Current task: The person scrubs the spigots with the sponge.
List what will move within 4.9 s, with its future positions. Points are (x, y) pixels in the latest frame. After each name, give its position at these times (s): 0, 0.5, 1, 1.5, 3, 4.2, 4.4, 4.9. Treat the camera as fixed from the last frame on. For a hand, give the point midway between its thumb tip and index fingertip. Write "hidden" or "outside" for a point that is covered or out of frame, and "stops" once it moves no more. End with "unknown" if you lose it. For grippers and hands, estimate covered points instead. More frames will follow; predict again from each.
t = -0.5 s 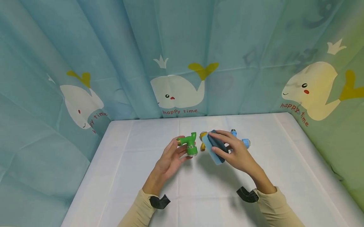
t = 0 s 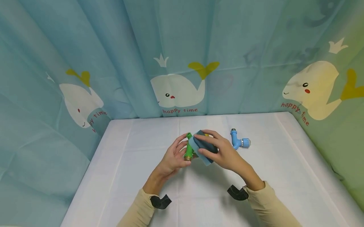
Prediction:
green spigot: (189, 149) (188, 150) (191, 147) (191, 148) (186, 142) (184, 137) (184, 138) (187, 144)
blue sponge: (202, 148) (200, 148) (207, 146) (204, 143) (208, 141) (203, 141) (203, 142) (207, 146)
left hand: (190, 147) (189, 145) (189, 149) (190, 149) (184, 142) (181, 140) (181, 141) (185, 147)
right hand: (197, 144) (195, 147) (199, 143) (199, 139) (199, 142) (207, 133) (206, 133) (205, 137)

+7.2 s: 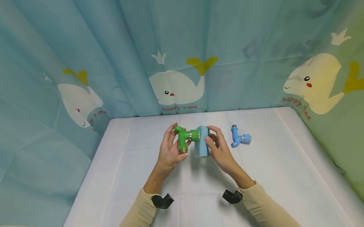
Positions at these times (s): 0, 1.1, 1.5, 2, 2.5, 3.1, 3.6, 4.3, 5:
green spigot: (185, 136) (189, 146) (182, 139) (188, 143) (184, 141) (182, 145) (182, 144) (176, 139) (180, 138)
blue sponge: (202, 141) (208, 139) (212, 139) (200, 143) (199, 142) (199, 141) (195, 144) (231, 142) (250, 146)
left hand: (183, 138) (191, 151) (186, 144) (187, 142) (183, 141) (178, 143) (178, 142) (182, 142) (185, 138)
right hand: (206, 131) (211, 129) (215, 130) (198, 139) (193, 146) (191, 146) (194, 142) (229, 138) (249, 141)

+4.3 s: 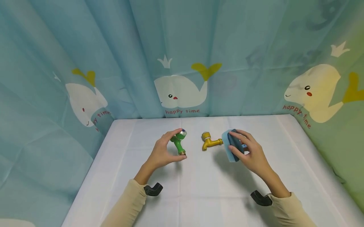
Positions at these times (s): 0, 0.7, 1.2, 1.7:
blue sponge: (233, 146) (251, 151) (253, 151) (268, 145)
right hand: (231, 142) (249, 146) (251, 146) (264, 140)

